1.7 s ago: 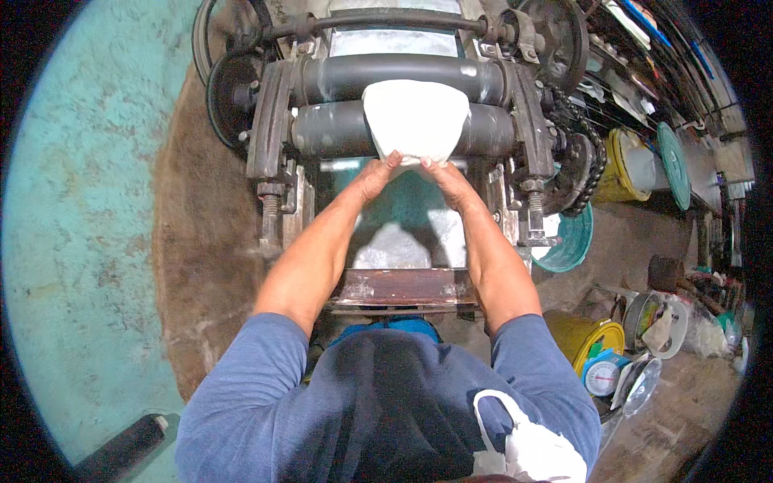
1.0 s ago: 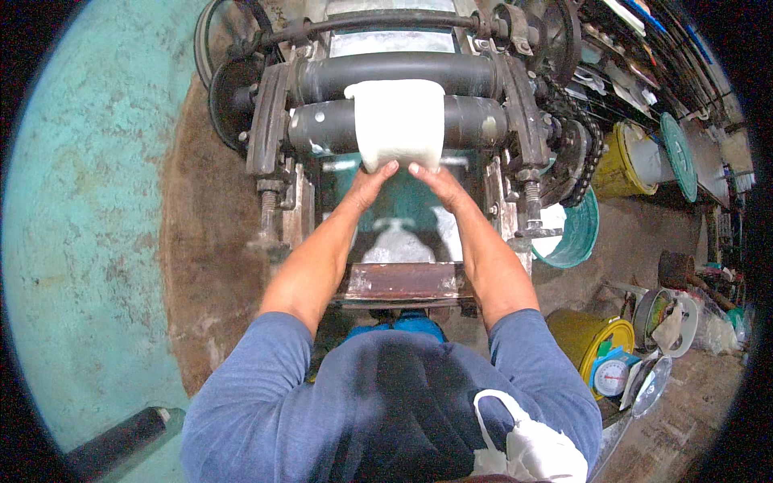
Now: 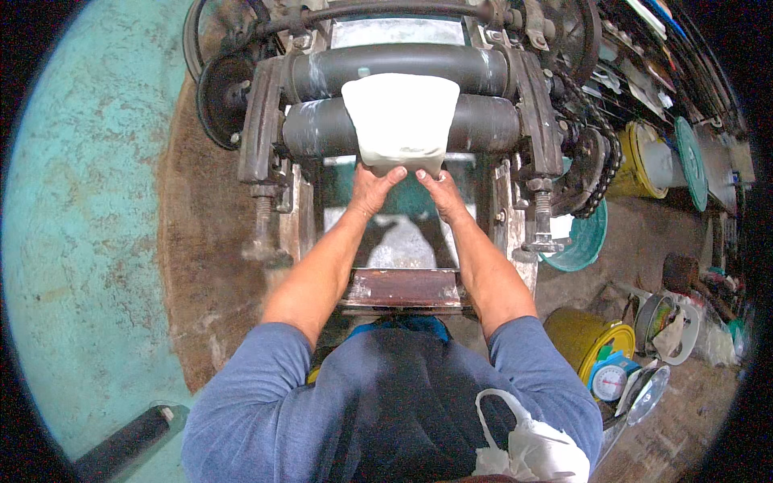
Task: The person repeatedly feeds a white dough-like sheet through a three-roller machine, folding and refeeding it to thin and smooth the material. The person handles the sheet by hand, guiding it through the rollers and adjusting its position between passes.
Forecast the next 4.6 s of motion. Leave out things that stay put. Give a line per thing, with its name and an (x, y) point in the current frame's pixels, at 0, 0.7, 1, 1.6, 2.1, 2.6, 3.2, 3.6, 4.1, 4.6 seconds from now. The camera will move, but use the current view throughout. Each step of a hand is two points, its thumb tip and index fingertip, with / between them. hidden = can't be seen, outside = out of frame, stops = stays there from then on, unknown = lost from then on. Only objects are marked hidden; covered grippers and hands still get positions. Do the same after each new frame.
left hand: (405, 171)/(386, 147) (363, 149)/(387, 144) (375, 169)/(358, 153) (371, 149)/(380, 146) (383, 146)/(387, 147) (391, 147)/(401, 150) (382, 160)/(386, 166) (402, 159)/(406, 164) (417, 203)/(400, 180) (417, 191)/(408, 191)
right hand: (415, 173)/(417, 170) (414, 164)/(413, 160) (428, 168)/(423, 165) (422, 147)/(415, 148) (408, 147)/(404, 146) (417, 144)/(406, 144) (415, 166)/(406, 172) (415, 163)/(407, 170) (395, 190)/(411, 175) (384, 168)/(396, 176)

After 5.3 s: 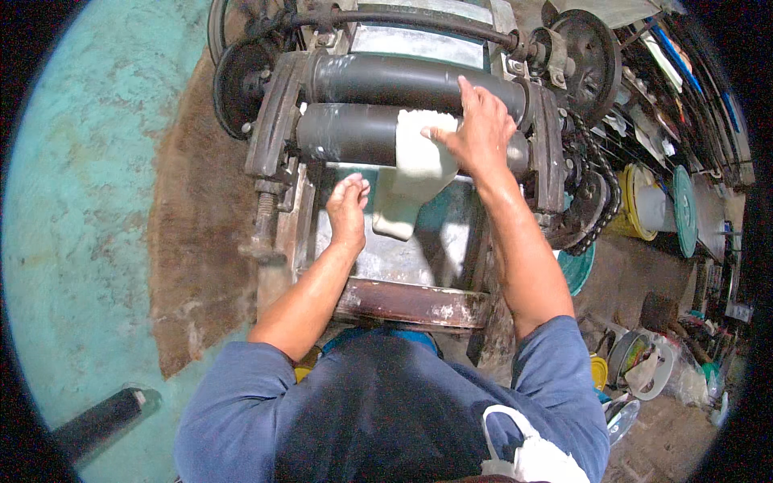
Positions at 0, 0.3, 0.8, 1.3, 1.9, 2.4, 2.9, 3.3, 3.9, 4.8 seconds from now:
white dough sheet: (419, 163) (422, 158) (422, 143) (420, 157) (421, 143) (418, 146) (417, 143) (412, 141) (425, 137) (423, 140)
left hand: (359, 179)/(360, 172) (376, 131)/(393, 129) (376, 161)/(391, 162) (390, 164)/(403, 166) (420, 187)/(414, 175) (422, 169)/(411, 159) (404, 218)/(360, 187) (391, 200)/(350, 179) (403, 197)/(384, 174) (407, 188)/(407, 173)
right hand: (433, 130)/(465, 79) (434, 97)/(459, 61) (446, 169)/(442, 169) (456, 163)/(427, 163) (427, 174)/(421, 179) (433, 151)/(449, 148) (387, 79)/(425, 55) (405, 99)/(425, 72) (436, 184)/(438, 173) (422, 192)/(421, 180)

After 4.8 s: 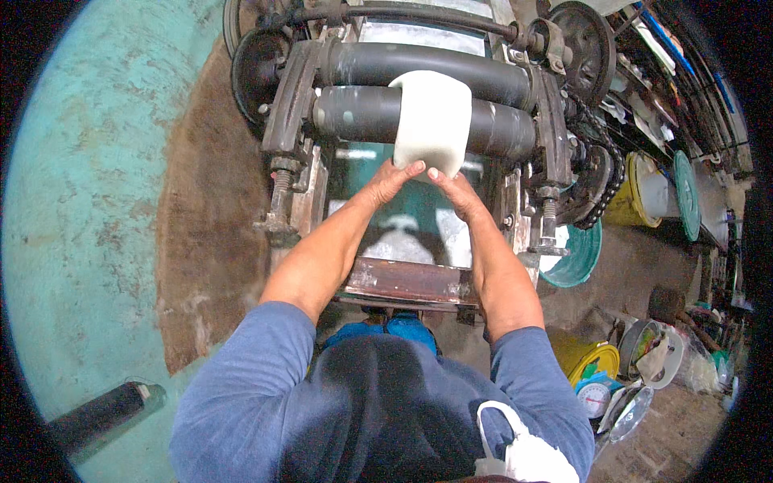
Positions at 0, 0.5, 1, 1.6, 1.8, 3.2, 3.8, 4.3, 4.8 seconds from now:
white dough sheet: (432, 123) (432, 124) (431, 130) (435, 122) (434, 127) (436, 122) (435, 124) (412, 183) (427, 136)
left hand: (420, 166)/(417, 157) (426, 178)/(408, 175) (433, 189)/(425, 176) (433, 164)/(426, 159) (430, 158)/(425, 156) (405, 141)/(427, 149) (432, 188)/(420, 170) (421, 238)/(417, 225) (371, 144)/(364, 127)
right hand: (434, 172)/(431, 164) (463, 160)/(450, 157) (441, 162)/(444, 169) (446, 148)/(439, 147) (440, 146)/(431, 149) (431, 158)/(425, 162) (417, 171)/(427, 162) (407, 215)/(413, 209) (457, 102)/(474, 67)

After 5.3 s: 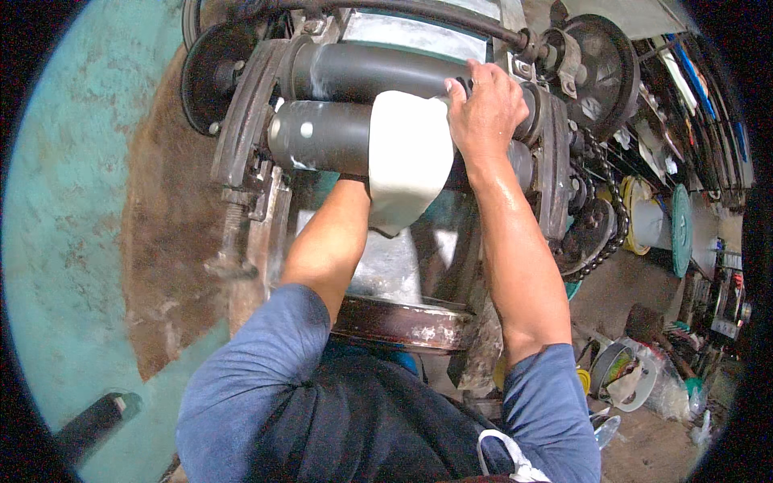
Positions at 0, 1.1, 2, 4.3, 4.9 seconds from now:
white dough sheet: (409, 157) (403, 184) (409, 146) (404, 159) (411, 148)
left hand: (372, 122)/(391, 121) (376, 175)/(398, 174) (414, 191)/(399, 162) (348, 163)/(375, 166) (383, 140)/(395, 141)
right hand: (453, 91)/(472, 69) (448, 177)/(422, 170) (422, 172)/(435, 167) (442, 188)/(415, 180) (413, 157)/(404, 155)

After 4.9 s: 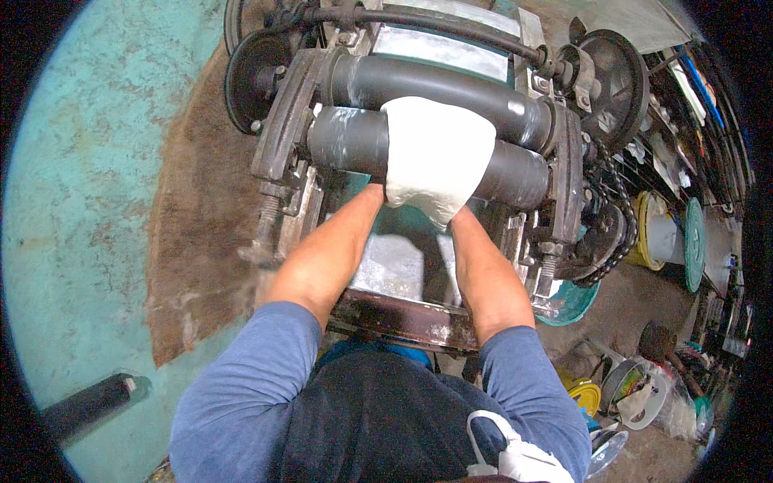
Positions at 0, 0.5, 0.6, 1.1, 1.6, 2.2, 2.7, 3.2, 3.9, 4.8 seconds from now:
left hand: (411, 148)/(421, 149) (430, 178)/(444, 171) (432, 178)/(443, 170) (430, 170)/(439, 167) (396, 177)/(400, 176) (409, 168)/(415, 169) (416, 167)/(409, 162) (405, 173)/(417, 177) (417, 182)/(423, 187) (406, 204)/(407, 204)
right hand: (438, 166)/(430, 164) (432, 178)/(422, 177) (436, 174)/(427, 173) (438, 175)/(426, 173) (454, 201)/(446, 197) (444, 176)/(442, 172) (448, 178)/(442, 177) (436, 179)/(428, 180) (448, 181)/(437, 180) (439, 212)/(428, 210)

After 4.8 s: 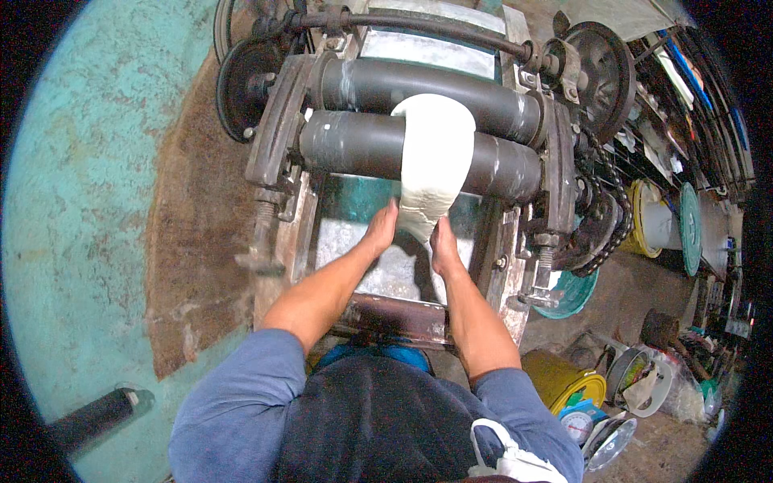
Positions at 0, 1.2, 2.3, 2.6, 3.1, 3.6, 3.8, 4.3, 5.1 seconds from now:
white dough sheet: (435, 159) (402, 222) (412, 189) (422, 202) (413, 191) (423, 154) (413, 126) (422, 115) (430, 64)
left hand: (400, 205)/(401, 205) (411, 271)/(404, 251) (449, 80)/(411, 59) (387, 143)/(360, 108) (383, 181)/(408, 194) (408, 169)/(414, 182) (393, 173)/(406, 175) (389, 160)/(409, 153) (380, 133)/(403, 123)
right hand: (433, 211)/(422, 210) (410, 215)/(399, 205) (444, 200)/(400, 200) (514, 170)/(431, 144) (445, 167)/(417, 163) (432, 164)/(460, 131) (397, 140)/(419, 110) (388, 70)/(428, 72) (391, 112)/(429, 67)

